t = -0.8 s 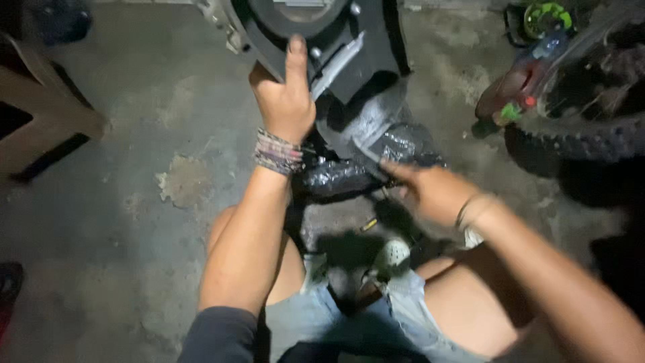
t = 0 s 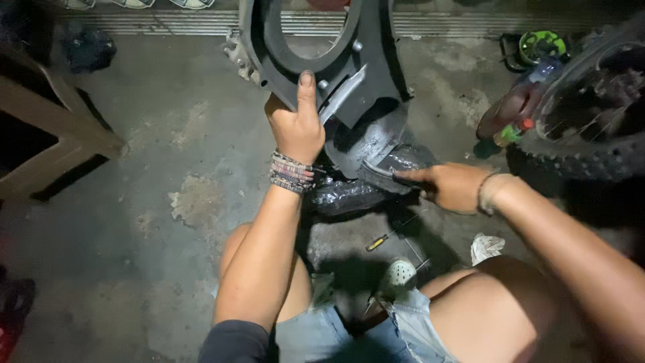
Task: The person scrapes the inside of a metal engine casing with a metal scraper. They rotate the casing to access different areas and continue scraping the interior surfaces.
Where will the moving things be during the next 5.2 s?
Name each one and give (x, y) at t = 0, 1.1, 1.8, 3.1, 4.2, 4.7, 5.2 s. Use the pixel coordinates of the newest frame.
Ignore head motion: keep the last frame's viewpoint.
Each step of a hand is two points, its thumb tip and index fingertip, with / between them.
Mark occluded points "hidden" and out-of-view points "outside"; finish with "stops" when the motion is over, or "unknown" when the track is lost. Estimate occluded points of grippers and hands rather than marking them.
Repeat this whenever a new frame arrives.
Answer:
gray metal engine casing: (343, 81) (339, 83) (306, 87) (316, 89) (320, 73) (307, 63) (305, 45)
dark-handled metal scraper: (388, 177) (392, 181) (380, 167) (408, 170) (373, 155) (375, 153) (383, 141)
left hand: (307, 81)/(310, 80) (303, 77)/(297, 122) (253, 108)/(249, 79) (261, 90)/(260, 74) (271, 93)/(278, 63) (260, 64)/(253, 75) (284, 60)/(278, 62)
right hand: (423, 196)/(400, 178) (424, 198)/(395, 178) (424, 192)/(385, 170) (434, 203)/(410, 173) (408, 201)/(381, 161) (414, 202)/(386, 163) (419, 178)/(394, 153)

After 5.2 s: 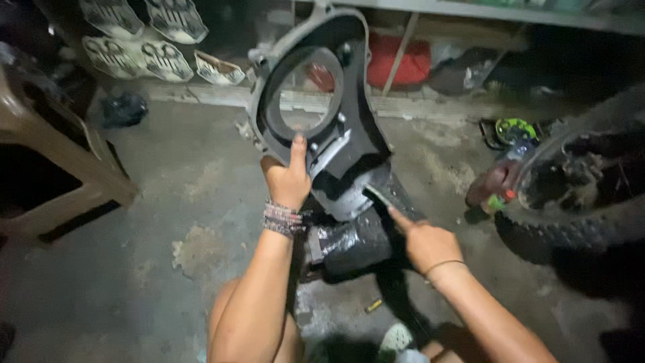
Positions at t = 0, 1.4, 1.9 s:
left hand: (306, 131)/(299, 132) (298, 144)/(291, 155) (300, 141)/(289, 148)
right hand: (415, 234)/(392, 211) (392, 229)/(383, 208) (401, 238)/(386, 208)

